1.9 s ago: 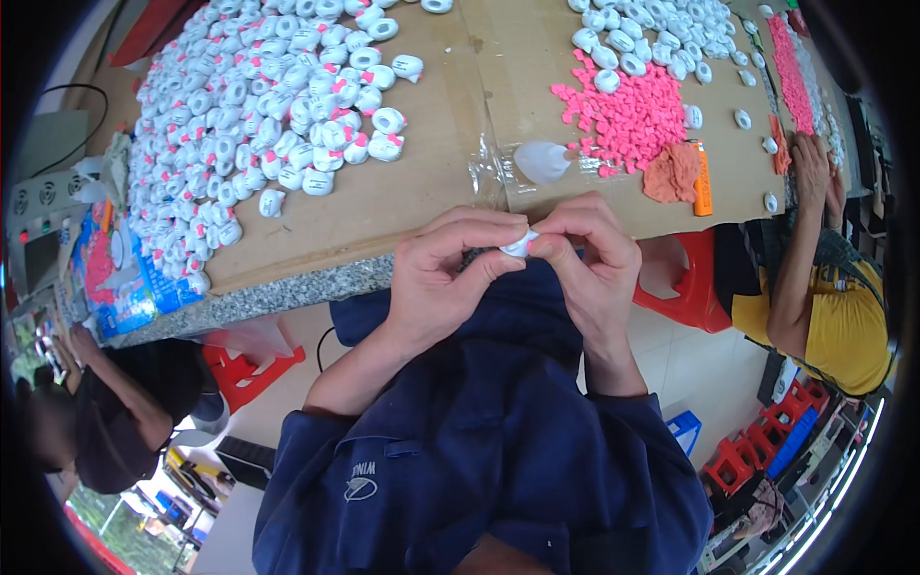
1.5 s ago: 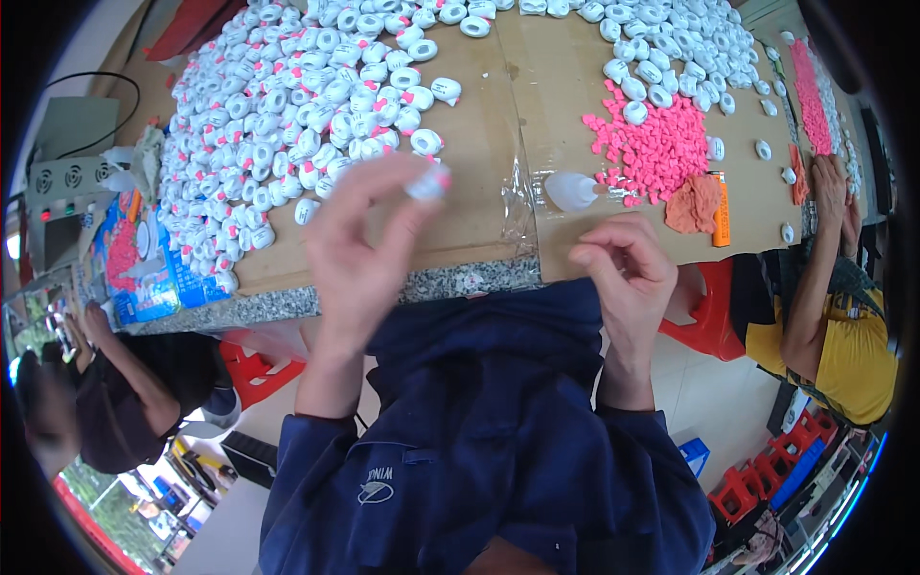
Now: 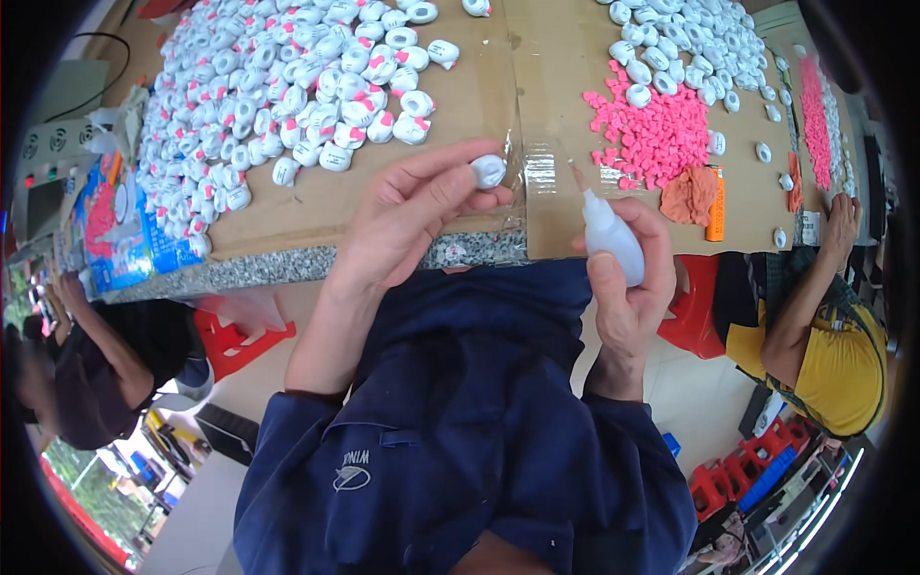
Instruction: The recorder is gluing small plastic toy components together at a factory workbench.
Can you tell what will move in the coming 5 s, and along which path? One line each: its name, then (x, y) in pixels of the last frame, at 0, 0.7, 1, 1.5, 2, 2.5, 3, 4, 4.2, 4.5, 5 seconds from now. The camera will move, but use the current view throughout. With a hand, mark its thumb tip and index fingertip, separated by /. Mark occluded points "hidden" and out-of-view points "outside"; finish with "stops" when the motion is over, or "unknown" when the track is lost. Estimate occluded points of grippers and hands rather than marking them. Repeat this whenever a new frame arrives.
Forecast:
translucent glue bottle: (611, 239) (609, 250) (615, 250) (616, 249) (572, 167) (569, 167) (569, 167) (569, 167) (569, 167) (566, 168) (566, 174)
white toy cat head: (487, 171) (496, 187) (494, 184) (493, 183) (499, 212) (517, 221) (531, 222) (522, 241) (440, 146) outside hidden
small pink bow: hidden hidden hidden hidden hidden (619, 178) (594, 204) (532, 245) (456, 149) hidden hidden
left hand: (467, 176)/(491, 149) (482, 192)/(495, 160) (480, 190)/(493, 159) (478, 192)/(488, 158) (488, 226)/(497, 192) (507, 233)/(516, 196) (520, 229)/(526, 196) (512, 248)/(527, 225) (433, 165)/(433, 138) (434, 6)/outside (567, 15)/outside
right hand: (588, 253)/(608, 204) (578, 250)/(595, 211) (590, 247)/(601, 210) (585, 250)/(603, 211) (561, 193)/(591, 151) (629, 193)/(637, 183) (607, 215)/(615, 202) (547, 245)/(552, 231) (561, 232)/(581, 216) (549, 196)/(580, 161) (551, 188)/(575, 165)

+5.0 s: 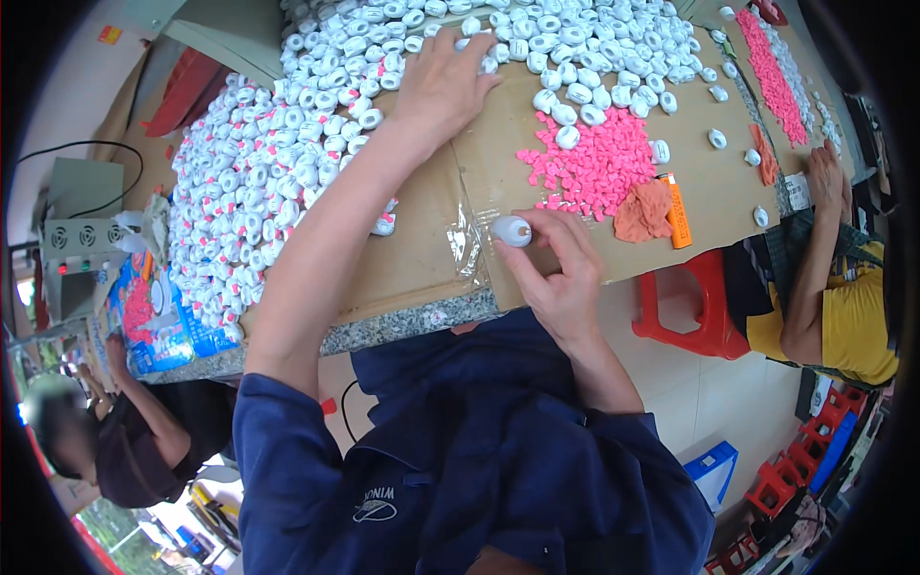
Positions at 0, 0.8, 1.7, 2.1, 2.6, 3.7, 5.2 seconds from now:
translucent glue bottle: (510, 230) (570, 243) (557, 308) (562, 307) (586, 273) (516, 232) (520, 238)
white toy cat head: hidden (477, 222) (461, 276) (460, 274) (458, 281) (490, 291) hidden
left hand: (496, 78)/(489, 42) (483, 246)/(479, 206) (474, 293)/(465, 259) (474, 293)/(465, 259) (469, 301)/(461, 263) (486, 305)/(486, 270) (434, 264)/(452, 234)
right hand: (509, 243)/(523, 218) (553, 258)/(578, 214) (539, 320)/(553, 280) (545, 316)/(555, 277) (563, 286)/(581, 241) (532, 293)/(537, 274) (529, 256)/(545, 224)

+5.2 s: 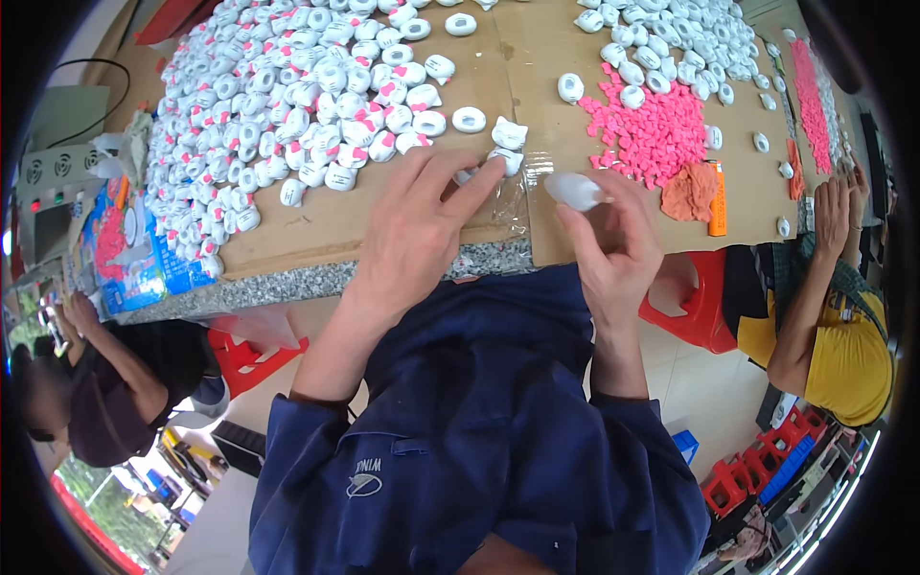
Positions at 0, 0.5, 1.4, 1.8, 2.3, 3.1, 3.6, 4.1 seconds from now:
translucent glue bottle: (572, 190) (612, 258) (598, 259) (607, 257) (579, 181) (566, 176) stops
white toy cat head: (464, 175) (482, 199) (489, 202) (486, 202) (495, 221) (522, 232) (539, 245) (546, 248)
small pink bow: hidden hidden hidden hidden hidden (584, 237) (550, 252) (554, 254)
left hand: (464, 202)/(495, 171) (472, 212)/(480, 171) (475, 214)/(485, 173) (474, 213)/(485, 174) (482, 234)/(493, 196) (514, 241)/(521, 205) (530, 259)/(540, 233) (530, 259)/(542, 238)
right hand: (572, 210)/(598, 180) (580, 273)/(602, 228) (577, 269)/(584, 232) (580, 267)/(592, 232) (574, 206)/(597, 163) (596, 238)/(599, 226) (560, 250)/(568, 240) (558, 252)/(567, 244)

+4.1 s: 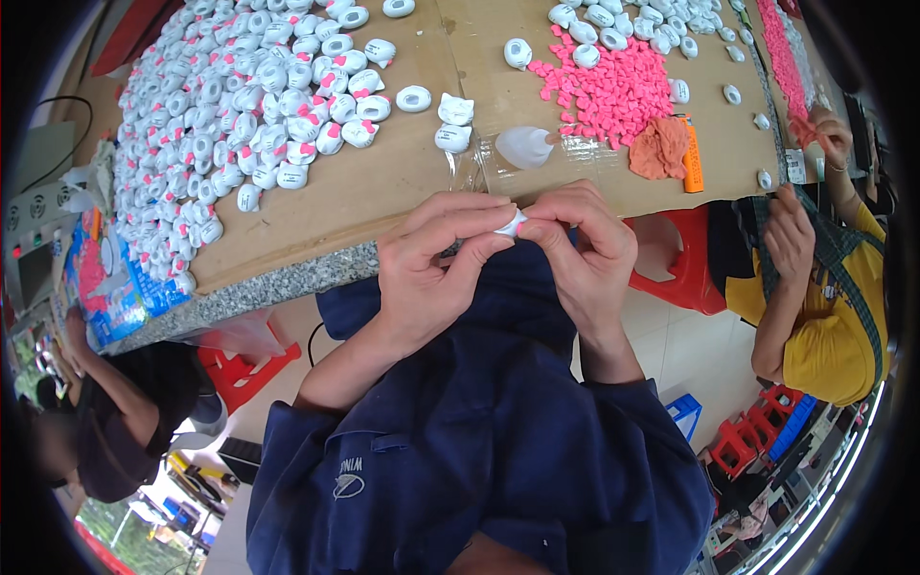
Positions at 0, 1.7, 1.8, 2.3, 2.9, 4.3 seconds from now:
translucent glue bottle: (523, 145) (584, 224) (585, 224) (588, 220) (579, 164) (526, 143)
white toy cat head: (517, 53) (451, 179) (451, 179) (448, 178) (443, 197) (508, 222)
left hand: (495, 236)/(504, 213) (448, 197)/(447, 153) (449, 198)/(449, 153) (446, 196)/(446, 151) (443, 217)/(440, 172) (502, 237)/(511, 206)
right hand: (523, 226)/(531, 216) (549, 235)/(561, 193) (548, 233)/(560, 193) (554, 227)/(563, 192) (554, 174)/(576, 130) (528, 227)/(531, 206)

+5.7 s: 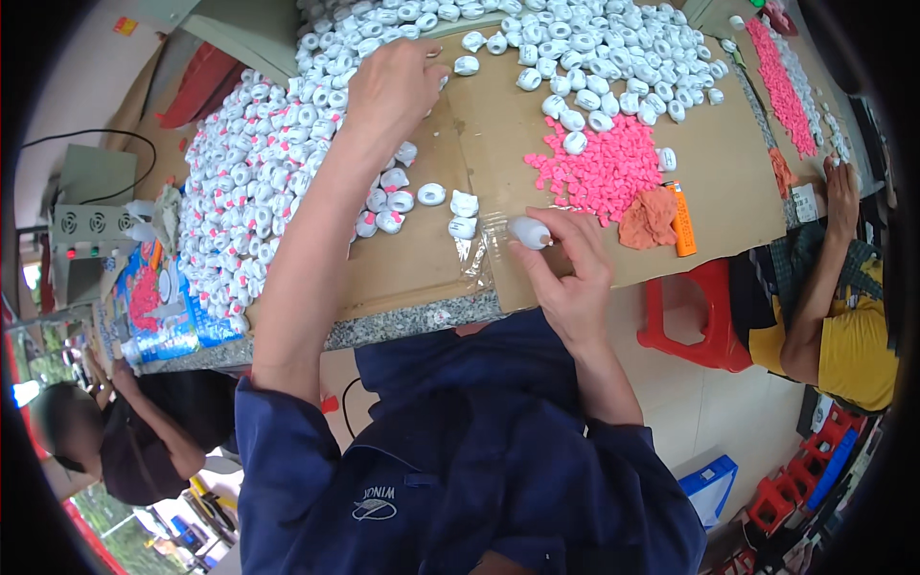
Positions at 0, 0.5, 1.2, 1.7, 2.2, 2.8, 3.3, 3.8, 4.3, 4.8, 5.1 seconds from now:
translucent glue bottle: (529, 231) (556, 247) (552, 300) (555, 297) (554, 293) (519, 230) (509, 235) stops
white toy cat head: (440, 81) (451, 158) (461, 260) (457, 258) (459, 260) (468, 286) (481, 290) (493, 285) (506, 301) (500, 303) (345, 208)
small pink bow: hidden hidden hidden hidden hidden hidden (556, 193) (524, 293) (515, 304) (508, 304) hidden
left hand: (435, 67)/(434, 55) (444, 163)/(453, 153) (450, 269)/(457, 240) (449, 268)/(456, 237) (448, 270)/(453, 242) (459, 299)/(467, 269) (477, 303)/(480, 269) (486, 301)/(488, 266) (496, 312)/(502, 285) (491, 311)/(499, 292) (357, 224)/(343, 200)
right hand: (525, 244)/(537, 214) (531, 264)/(547, 227) (536, 308)/(550, 269) (548, 302)/(557, 267) (549, 298)/(560, 265) (527, 252)/(540, 213) (579, 204)/(576, 192) (532, 294)/(536, 275) (524, 304)/(530, 290) (515, 301)/(520, 293) (553, 278)/(575, 252)

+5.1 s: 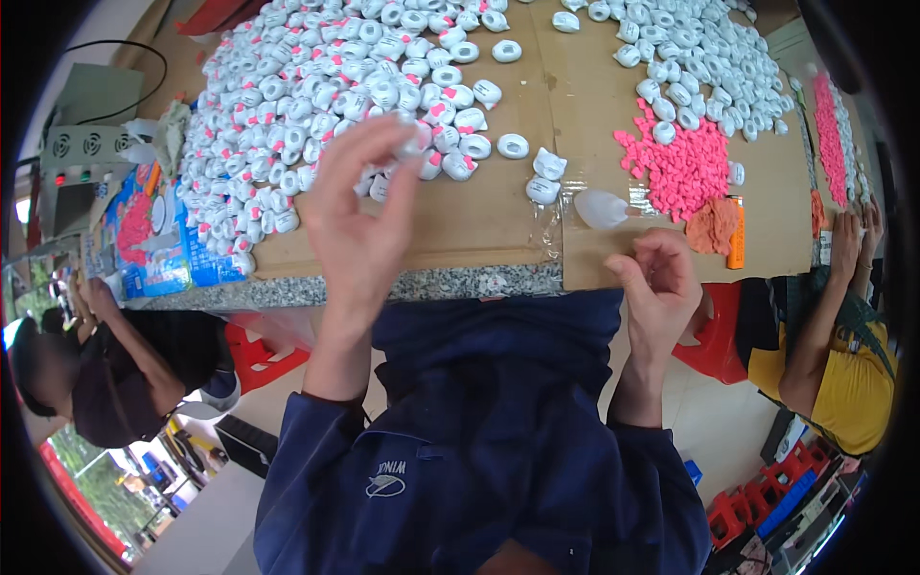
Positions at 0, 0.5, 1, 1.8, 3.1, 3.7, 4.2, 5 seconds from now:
translucent glue bottle: (601, 208) (605, 205) (616, 215) (618, 215) (619, 289) (628, 289) (604, 200) (598, 203)
white toy cat head with pink bow: (506, 50) (505, 51) (401, 86) hidden hidden hidden hidden hidden
white toy cat head: (542, 190) (542, 190) (542, 190) (540, 171) (518, 240) (515, 239) (524, 262) (546, 267)
left hand: (417, 162)/(407, 129) (501, 58)/(499, 43) (425, 108)/(405, 63) (549, 195)/(545, 149) (513, 258)/(517, 219) (511, 257)/(512, 218) (518, 281)/(521, 242) (535, 287)/(546, 248)
right hand: (611, 258)/(640, 237) (585, 219)/(610, 190) (605, 227)/(618, 207) (602, 227)/(619, 202) (600, 293)/(607, 256) (610, 292)/(617, 255) (586, 225)/(614, 184) (683, 233)/(684, 223)

